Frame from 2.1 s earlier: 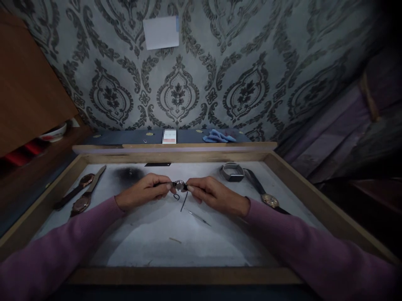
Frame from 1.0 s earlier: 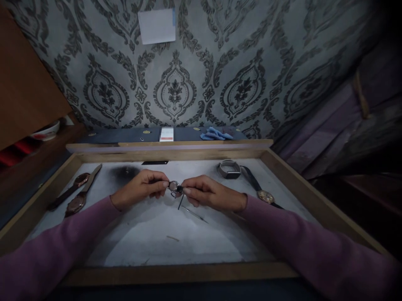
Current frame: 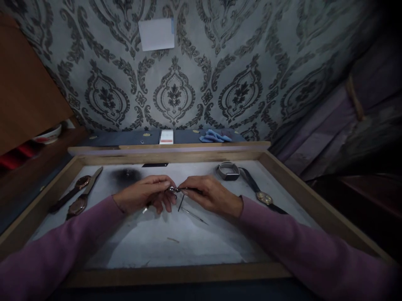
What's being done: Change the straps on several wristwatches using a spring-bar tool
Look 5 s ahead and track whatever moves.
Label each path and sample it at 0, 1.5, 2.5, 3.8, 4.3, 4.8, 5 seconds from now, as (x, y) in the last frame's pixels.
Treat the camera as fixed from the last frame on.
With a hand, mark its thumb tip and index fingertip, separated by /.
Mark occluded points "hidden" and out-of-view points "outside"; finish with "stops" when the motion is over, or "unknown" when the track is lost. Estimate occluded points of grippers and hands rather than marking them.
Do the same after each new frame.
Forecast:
small silver watch with black strap: (172, 189) (156, 176) (168, 187) (168, 190) (170, 190) (172, 189) (175, 193)
thin metal spring-bar tool: (196, 217) hidden (185, 191) (180, 190) (186, 183) (193, 175) (193, 175)
left hand: (175, 185)/(175, 191) (164, 182)/(160, 176) (176, 191)/(173, 186) (176, 192)/(172, 191) (177, 195)/(173, 192) (178, 193)/(176, 194) (177, 191)/(174, 198)
right hand: (183, 192)/(178, 195) (188, 216)/(189, 219) (182, 186)/(177, 180) (176, 188)/(180, 190) (179, 185)/(182, 186) (183, 181)/(183, 182) (185, 181)/(183, 181)

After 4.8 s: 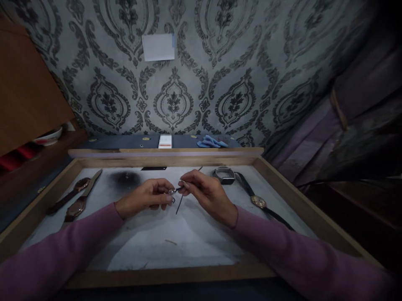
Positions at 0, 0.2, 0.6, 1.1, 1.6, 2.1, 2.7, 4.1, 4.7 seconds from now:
thin metal spring-bar tool: (190, 178) (191, 178) (193, 182) (184, 185) stops
left hand: (176, 195)/(174, 196) (175, 193)/(172, 200) (175, 194)/(169, 196) (174, 195)/(168, 201) (173, 191)/(166, 198) (172, 188)/(165, 195) (172, 189)/(166, 196) (175, 187)/(169, 192) (177, 192)/(171, 193)
right hand: (181, 183)/(181, 184) (183, 183)/(181, 184) (181, 185)/(179, 180) (180, 185)/(181, 193) (181, 184)/(179, 189) (180, 187)/(174, 191) (181, 187)/(178, 192) (180, 190)/(180, 197) (179, 193)/(177, 199)

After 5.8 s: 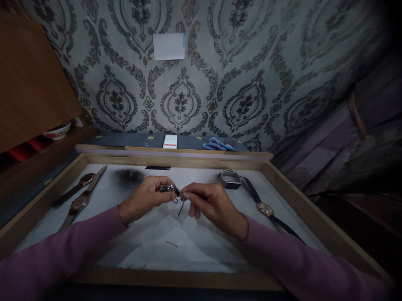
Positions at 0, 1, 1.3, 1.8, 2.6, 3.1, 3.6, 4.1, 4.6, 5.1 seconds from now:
right hand: (181, 193)/(181, 202) (182, 190)/(180, 198) (182, 191)/(180, 200) (182, 191)/(181, 200) (184, 191)/(181, 198) (185, 194)/(183, 201) (183, 196)/(183, 206) (184, 191)/(185, 202) (190, 186)/(185, 190) (193, 187)/(184, 182)

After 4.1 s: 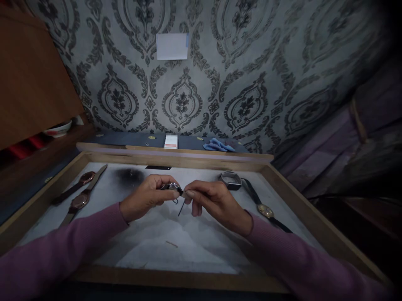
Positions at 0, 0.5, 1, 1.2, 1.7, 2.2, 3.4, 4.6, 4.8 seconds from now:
right hand: (186, 191)/(186, 202) (192, 186)/(186, 190) (194, 187)/(186, 183) (193, 187)/(188, 185) (192, 188)/(195, 192) (186, 190)/(189, 204) (186, 193)/(190, 207) (186, 195)/(196, 209) (186, 195)/(195, 209)

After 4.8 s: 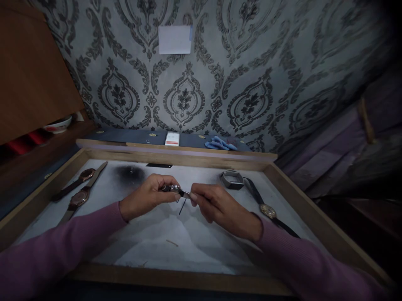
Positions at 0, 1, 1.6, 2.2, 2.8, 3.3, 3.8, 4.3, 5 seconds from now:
small silver watch with black strap: (175, 188) (173, 193) (172, 193) (173, 194) (172, 196) (172, 198) (173, 191) stops
left hand: (182, 198)/(179, 198) (182, 202)/(176, 204) (180, 202)/(177, 203) (181, 203)/(176, 206) (181, 207)/(175, 209) (179, 208)/(175, 209) (180, 201)/(177, 202) stops
right hand: (188, 194)/(197, 209) (187, 200)/(198, 212) (187, 199)/(197, 209) (187, 199)/(198, 211) (187, 203)/(196, 215) (189, 206)/(196, 219) (187, 199)/(195, 211) (187, 198)/(195, 210) (191, 193)/(193, 204)

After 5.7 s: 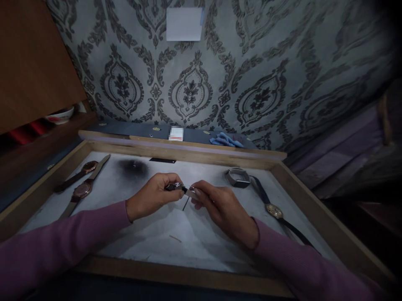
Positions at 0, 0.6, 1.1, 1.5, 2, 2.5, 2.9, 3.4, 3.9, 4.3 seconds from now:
right hand: (196, 191)/(192, 197) (194, 193)/(190, 201) (194, 193)/(189, 201) (193, 192)/(191, 204) (191, 192)/(194, 207) (193, 190)/(195, 205) (195, 191)/(194, 204) (195, 190)/(199, 206) stops

